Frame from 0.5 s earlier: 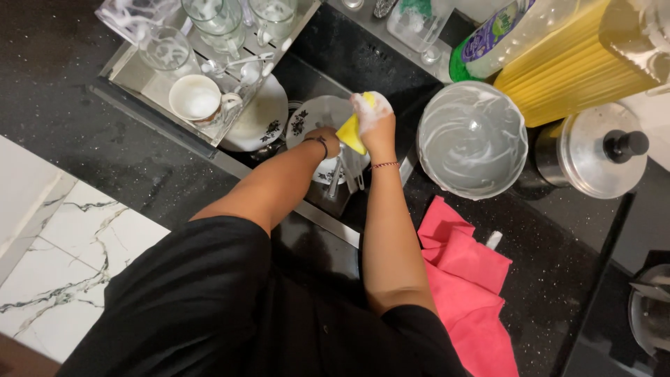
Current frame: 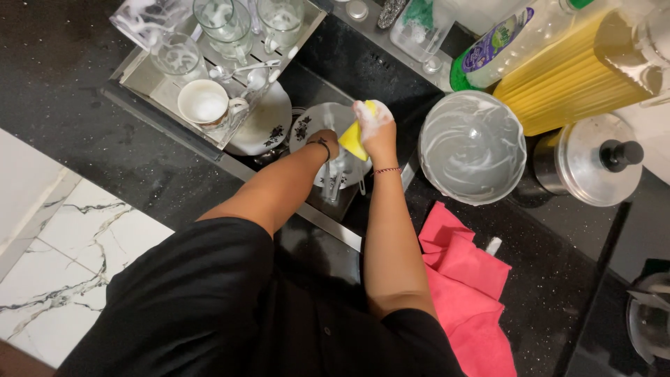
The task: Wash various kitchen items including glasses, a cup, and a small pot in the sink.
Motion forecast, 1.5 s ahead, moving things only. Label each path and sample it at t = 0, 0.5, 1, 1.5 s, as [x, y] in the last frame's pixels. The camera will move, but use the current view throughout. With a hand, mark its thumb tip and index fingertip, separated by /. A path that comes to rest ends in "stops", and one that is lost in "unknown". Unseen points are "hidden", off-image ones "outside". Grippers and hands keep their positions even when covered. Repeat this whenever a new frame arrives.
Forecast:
yellow soapy sponge: [356, 135] [362, 134] [322, 129] [328, 123]
metal fork: hidden [346, 113] [331, 114] [322, 121]
left hand: [330, 150]/[329, 149] [333, 127]/[334, 120] [314, 134]/[322, 129] [311, 131]/[320, 126]
right hand: [357, 104]/[358, 112] [373, 107]/[377, 105] [317, 120]/[325, 113] [326, 116]/[330, 110]

